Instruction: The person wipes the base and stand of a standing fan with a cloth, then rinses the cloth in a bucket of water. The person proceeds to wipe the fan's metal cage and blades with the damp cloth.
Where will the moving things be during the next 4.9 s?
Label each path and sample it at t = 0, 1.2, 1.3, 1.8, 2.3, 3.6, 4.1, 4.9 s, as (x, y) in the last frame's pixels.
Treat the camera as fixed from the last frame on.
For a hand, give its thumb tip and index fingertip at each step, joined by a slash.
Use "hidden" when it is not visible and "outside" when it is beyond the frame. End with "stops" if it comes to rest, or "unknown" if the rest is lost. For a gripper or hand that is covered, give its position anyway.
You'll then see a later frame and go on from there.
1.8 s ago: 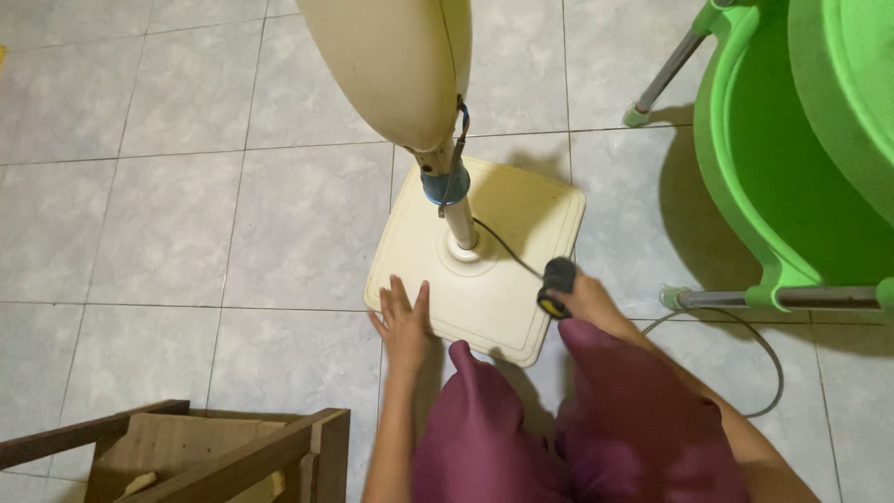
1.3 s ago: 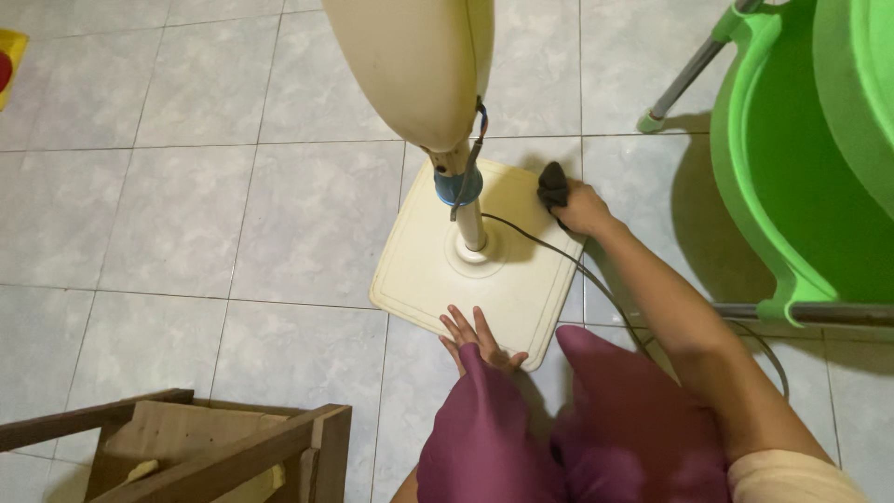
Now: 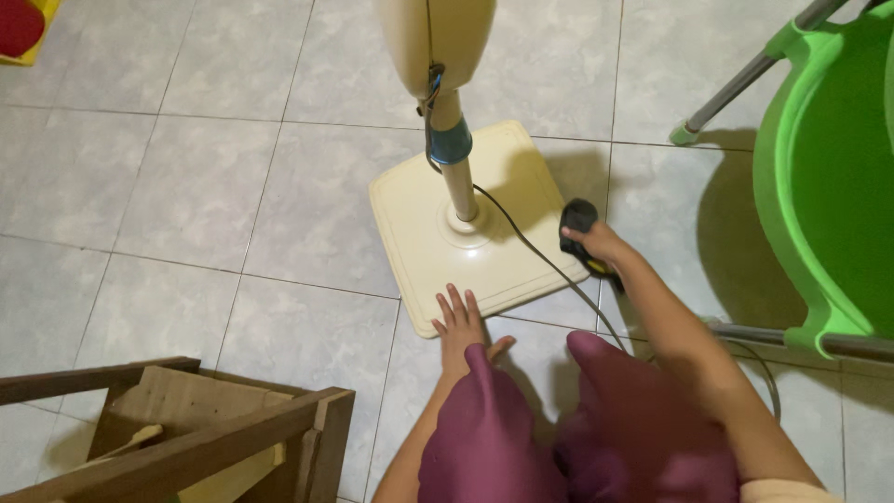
cream standing fan: (447, 129) (500, 97) (512, 90) (519, 99) (526, 105) (526, 123) (522, 128) (534, 130)
dark grey and yellow cloth: (581, 232) (590, 264) (584, 275) (552, 306) (463, 276) (536, 271) (589, 247) (448, 261)
left hand: (515, 342)/(465, 291) (485, 314)/(463, 244) (469, 306)/(461, 232) (469, 268)/(459, 238) (460, 273)/(452, 251) (487, 280)/(469, 246) (458, 276)/(411, 256) (469, 278)/(449, 260)
right hand: (563, 233)/(572, 231) (579, 242)/(579, 242) (575, 256)/(573, 259) (532, 298)/(535, 287) (560, 275)/(569, 278) (522, 299)/(515, 271) (579, 246)/(608, 218) (474, 279)/(467, 247)

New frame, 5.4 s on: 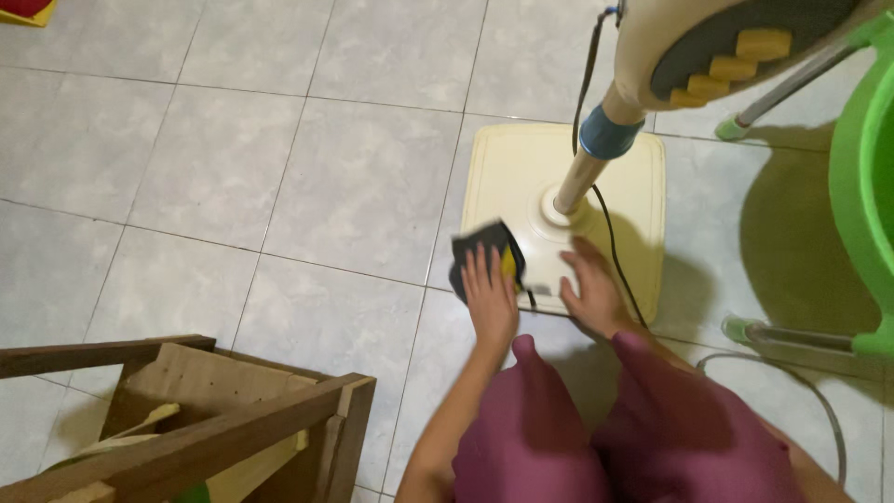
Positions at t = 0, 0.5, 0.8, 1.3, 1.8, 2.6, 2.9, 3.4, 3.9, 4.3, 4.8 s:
cream standing fan: (609, 131) (609, 131) (609, 131) (609, 131) (609, 131) (555, 116) (559, 126) (547, 155) (554, 274) (561, 269) (503, 105)
dark grey and yellow cloth: (487, 258) (518, 237) (567, 263) (592, 215) (578, 278) (547, 165) (643, 142) (733, 149) (651, 98) hidden outside
left hand: (509, 276)/(490, 249) (545, 255)/(532, 224) (565, 293)/(563, 262) (564, 279)/(527, 236) (547, 261)/(530, 230) (492, 200)/(511, 163) (513, 195)/(499, 128) (512, 213)/(497, 158) (334, 186)/outside (386, 207)/(473, 3) (409, 108)/outside
right hand: (564, 281)/(565, 255) (585, 275)/(587, 246) (568, 290)/(568, 261) (600, 217)/(592, 183) (596, 284)/(598, 257) (528, 165)/(538, 135) (631, 161)/(614, 160) (709, 88)/outside (476, 205)/(416, 169) unknown

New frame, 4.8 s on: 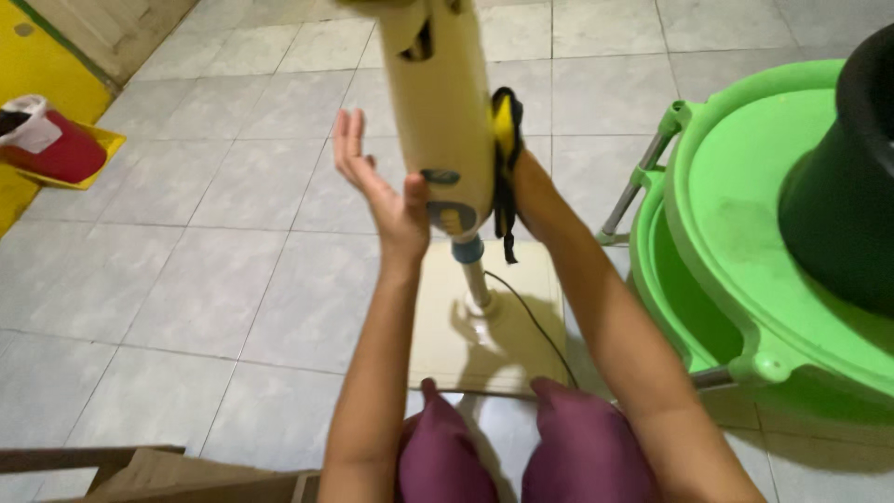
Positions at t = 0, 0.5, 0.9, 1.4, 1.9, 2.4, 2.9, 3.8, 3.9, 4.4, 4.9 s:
cream standing fan: (453, 210) (407, 143) (541, 52) outside outside outside outside outside outside outside outside
dark grey and yellow cloth: (504, 156) (489, 137) outside outside outside outside outside hidden hidden outside outside
left hand: (413, 177)/(356, 114) (446, 189)/(453, 164) (473, 153)/(446, 86) outside unknown
right hand: (506, 138)/(481, 147) (490, 61)/(468, 112) (588, 34)/(516, 50) outside outside unknown

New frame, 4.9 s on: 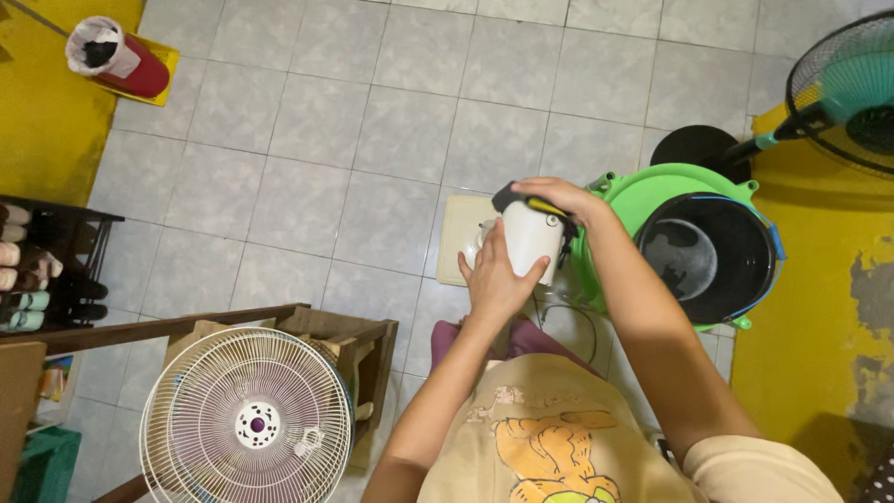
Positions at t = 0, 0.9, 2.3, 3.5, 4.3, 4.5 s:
dark grey and yellow cloth: (534, 204) (524, 247) (505, 258) (515, 245) (519, 233) (499, 245)
left hand: (547, 264)/(494, 221) (492, 242)/(495, 224) (507, 285)/(508, 267) (537, 289)/(534, 260) (537, 291)/(535, 258) (526, 278)/(503, 245)
right hand: (520, 189)/(515, 194) (528, 268)/(522, 245) (563, 223)/(569, 205) (562, 224)/(566, 210) (550, 229)/(562, 211) (555, 224)/(561, 211)

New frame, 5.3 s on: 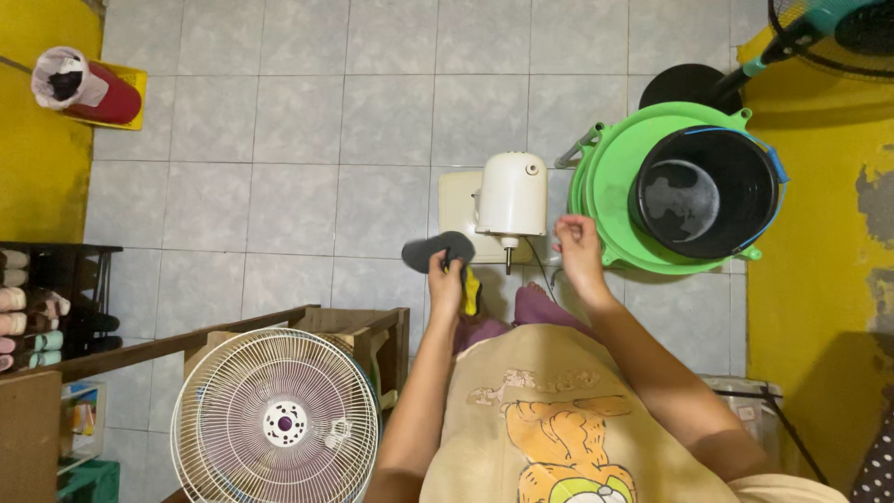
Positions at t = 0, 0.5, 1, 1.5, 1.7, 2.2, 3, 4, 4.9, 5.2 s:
dark grey and yellow cloth: (444, 260) (505, 285) (538, 303) (649, 266) (693, 244) (704, 211) (649, 212) (665, 217) (657, 213) (661, 222)
left hand: (460, 259)/(454, 249) (490, 273)/(487, 265) (533, 293)/(531, 271) (657, 289)/(657, 247) (673, 245)/(676, 229) (684, 195)/(687, 184) (646, 234)/(637, 211) (684, 223)/(680, 223) (679, 230)/(673, 224) (664, 232)/(655, 231)
right hand: (562, 226)/(563, 218) (516, 283)/(520, 275) (555, 285)/(558, 271) (658, 264)/(659, 251) (719, 237)/(712, 232) (735, 202)/(745, 195) (661, 216)/(663, 199) (678, 197)/(664, 197) (659, 194)/(654, 189) (688, 194)/(675, 191)

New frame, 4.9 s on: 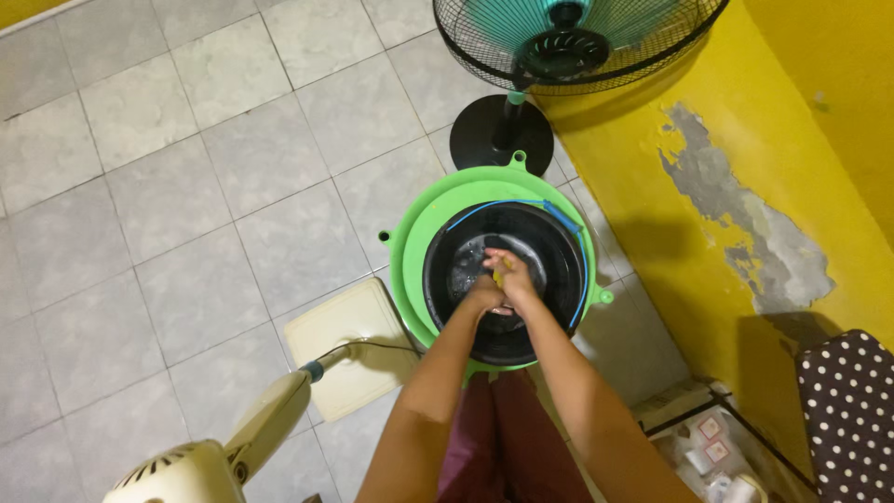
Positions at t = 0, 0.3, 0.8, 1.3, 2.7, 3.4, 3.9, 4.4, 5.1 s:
dark grey and yellow cloth: (499, 277) (510, 281) (506, 277) (514, 278) (531, 248) (407, 462) outside outside outside
left hand: (525, 290)/(519, 282) (518, 290)/(511, 289) (509, 283)/(507, 284) (511, 277)/(512, 270) (523, 248)/(500, 234) outside outside outside outside
right hand: (492, 254)/(487, 249) (519, 243)/(507, 243) (521, 255)/(519, 243) (519, 239)/(514, 241) (558, 227)/(549, 220) (429, 407)/(434, 407) outside outside outside

